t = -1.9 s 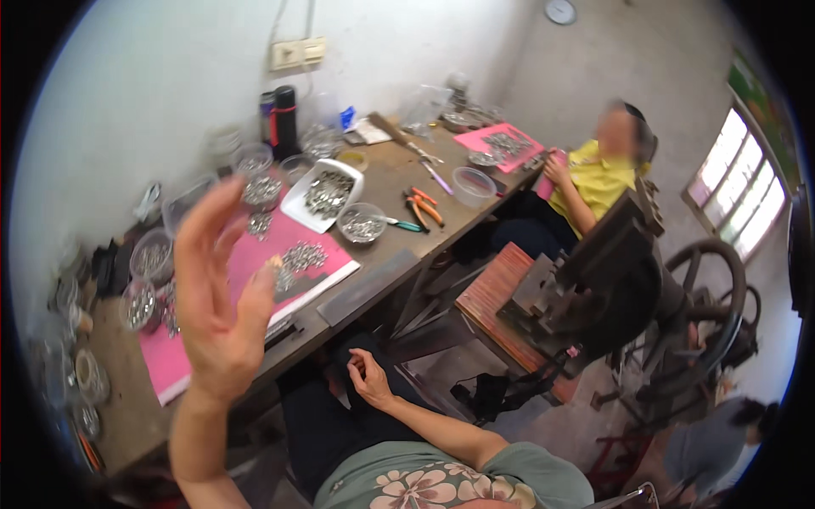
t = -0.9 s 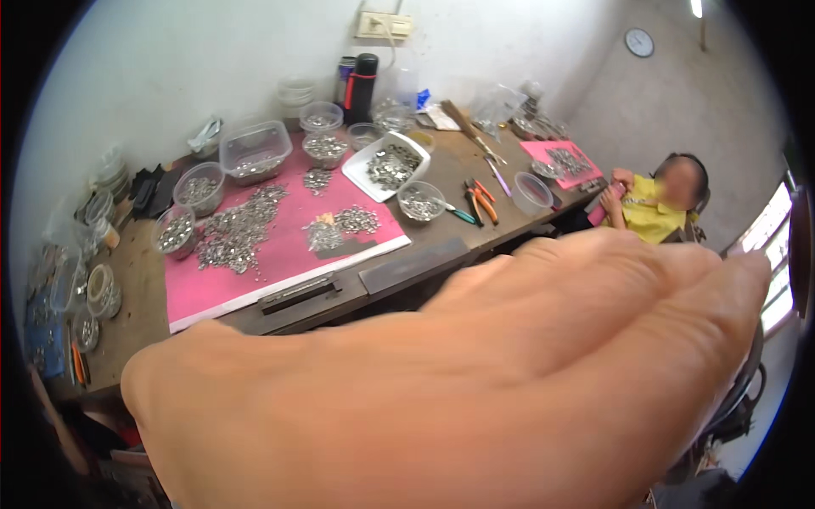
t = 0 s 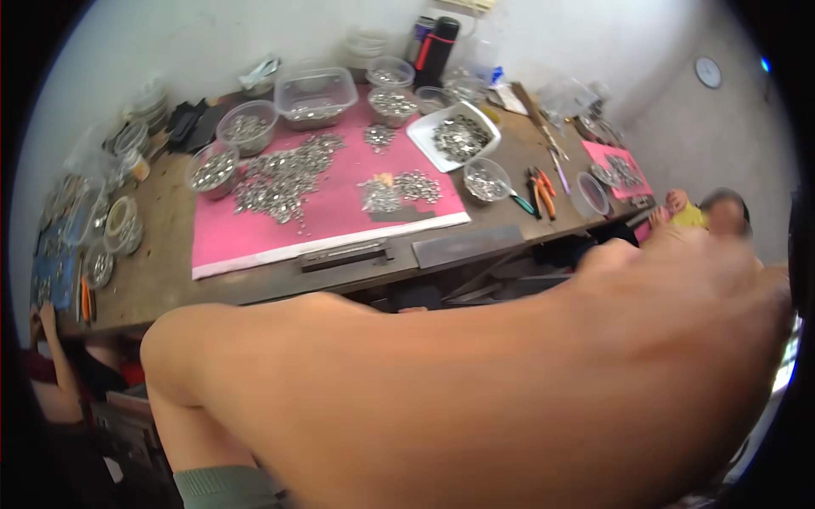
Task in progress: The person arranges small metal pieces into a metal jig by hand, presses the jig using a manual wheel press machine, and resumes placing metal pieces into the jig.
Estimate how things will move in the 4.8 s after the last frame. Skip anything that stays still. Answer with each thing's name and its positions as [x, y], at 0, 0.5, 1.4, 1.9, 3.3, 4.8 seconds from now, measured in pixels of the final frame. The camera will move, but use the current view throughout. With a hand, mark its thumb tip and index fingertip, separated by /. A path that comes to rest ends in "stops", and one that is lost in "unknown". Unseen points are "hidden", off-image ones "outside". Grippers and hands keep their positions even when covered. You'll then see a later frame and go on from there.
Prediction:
hinged dark metal jig bar: [345, 257] [345, 257] [345, 257] [345, 257] [609, 336] [610, 331]
dark spoked press handwheel: [717, 404] [717, 404] [717, 404] [717, 404] [717, 404] [697, 429]
left hand: [326, 300]/[321, 83] [235, 358]/[225, 141] [454, 343]/[484, 160] [316, 250]/[314, 209] [597, 303]/[608, 299] [592, 365]/[615, 324]
right hand: [397, 320]/[394, 312] [404, 316]/[402, 310] [398, 319]/[398, 313] [410, 313]/[408, 309] [583, 362]/[599, 367] [739, 440]/[730, 447]

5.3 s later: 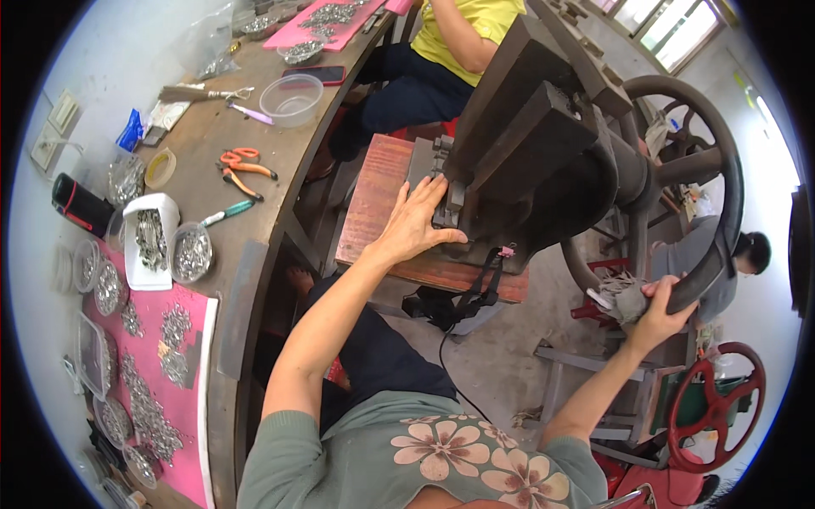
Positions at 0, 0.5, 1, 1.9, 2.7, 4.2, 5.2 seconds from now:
hinged dark metal jig bar: [444, 194] [442, 195] [440, 193] [352, 252] [217, 402] [207, 433] [204, 449]
right hand: [673, 269]/[684, 264] [727, 182]/[726, 174] [726, 182]/[754, 167] [514, 254]/[514, 220] [234, 374]/[209, 370] [214, 371]/[205, 372] [221, 322]/[202, 317]

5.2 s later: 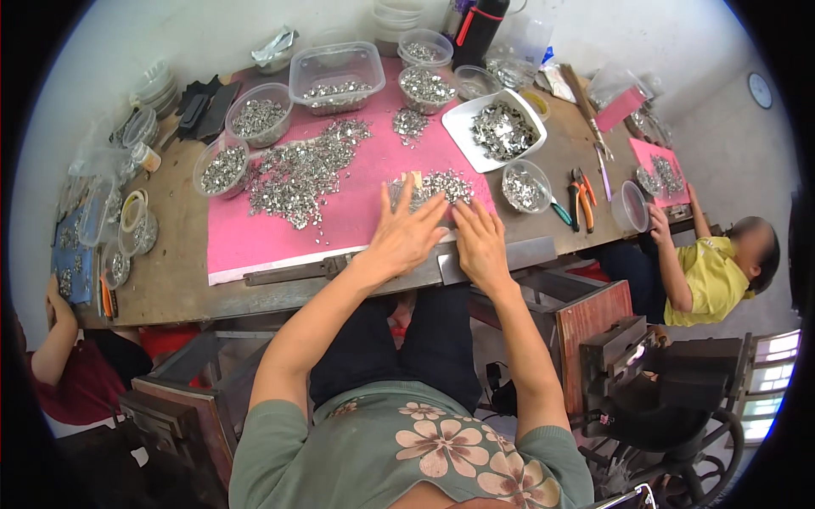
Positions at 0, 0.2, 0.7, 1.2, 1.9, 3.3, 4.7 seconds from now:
left hand: [441, 231]/[441, 201] [441, 233]/[444, 214] [440, 211]/[441, 206] [440, 208]/[438, 205] [428, 203]/[426, 201] [437, 199]/[442, 196] [370, 232]/[370, 230]
right hand: [460, 231]/[457, 209] [469, 235]/[465, 217] [461, 224]/[456, 216] [467, 225]/[465, 219] [459, 221]/[462, 218] [460, 214]/[459, 209] [402, 254]/[400, 249]

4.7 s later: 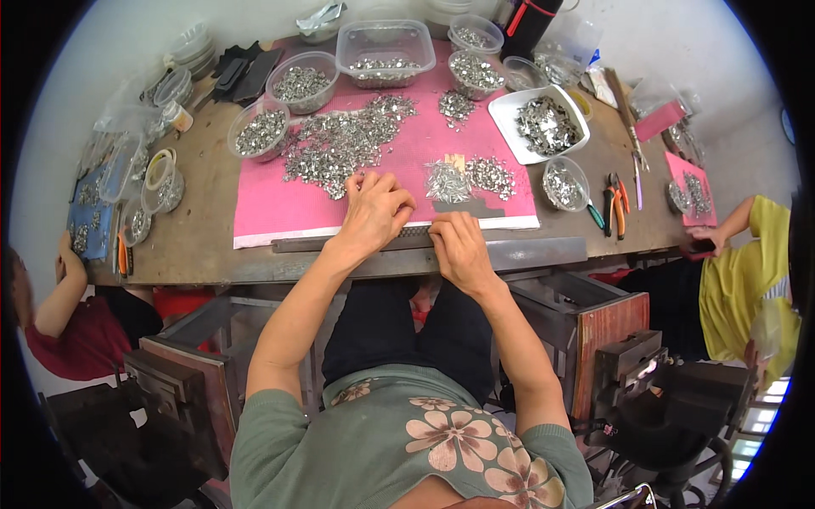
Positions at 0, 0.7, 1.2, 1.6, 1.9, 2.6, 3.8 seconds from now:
hinged dark metal jig bar: [388, 239] [365, 241] [372, 240] [372, 240] [372, 240] [382, 238] [383, 240]
left hand: [406, 210]/[406, 208] [421, 237]/[422, 229] [387, 224]/[382, 212] [356, 215]/[349, 214] [356, 214]/[353, 213] [381, 231]/[379, 228] [375, 232]/[377, 224]
right hand: [436, 236]/[436, 230] [452, 228]/[452, 223] [553, 186]/[554, 176] [562, 180]/[563, 180] [515, 210]/[519, 209] [489, 217]/[489, 209] [484, 221]/[485, 218]

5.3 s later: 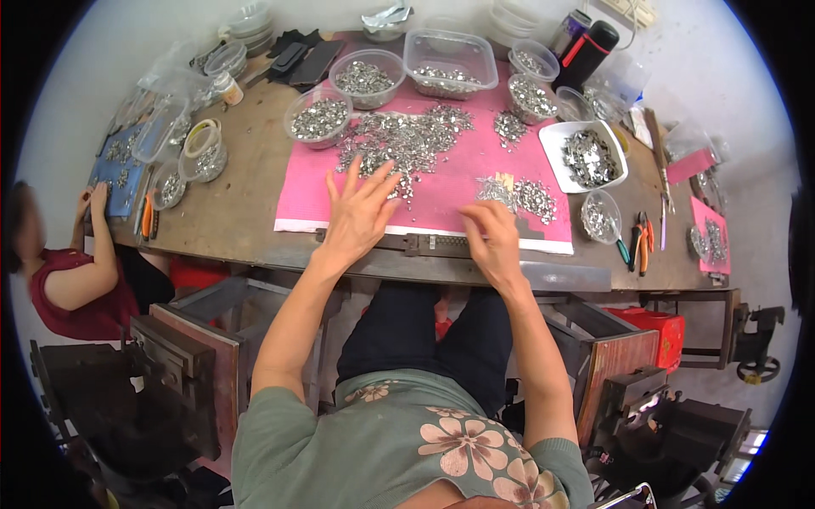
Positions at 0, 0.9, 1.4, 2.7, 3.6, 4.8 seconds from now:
left hand: [395, 202]/[396, 176] [395, 208]/[393, 201] [395, 215]/[399, 211] [399, 215]/[399, 211] [406, 220]/[407, 216] [448, 244]/[449, 239]
right hand: [467, 220]/[464, 209] [426, 195]/[424, 189] [431, 202]/[433, 197] [429, 201]/[431, 198] [455, 241]/[455, 234] [463, 244]/[467, 241]

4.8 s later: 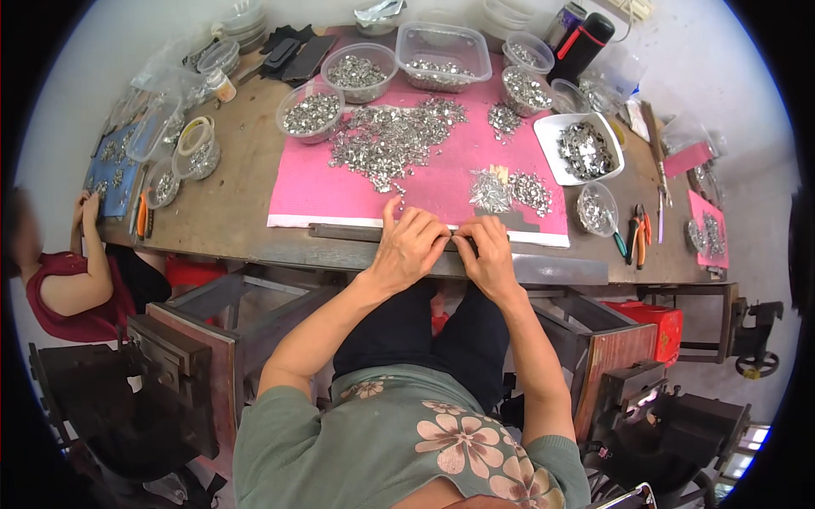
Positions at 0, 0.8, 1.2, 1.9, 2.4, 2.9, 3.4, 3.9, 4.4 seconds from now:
left hand: [442, 238]/[443, 233] [392, 210]/[396, 205] [394, 208]/[397, 205] [396, 212]/[395, 207] [396, 211]/[396, 208] [446, 238]/[445, 233] [449, 239]/[450, 233] [454, 240]/[455, 235] [451, 231]/[452, 224]
right hand: [457, 238]/[461, 234] [419, 215]/[414, 211] [414, 212]/[412, 207] [419, 211]/[412, 206] [425, 209]/[428, 204] [463, 236]/[466, 231] [469, 238]/[471, 234] [484, 232]/[487, 228] [495, 223]/[497, 220]

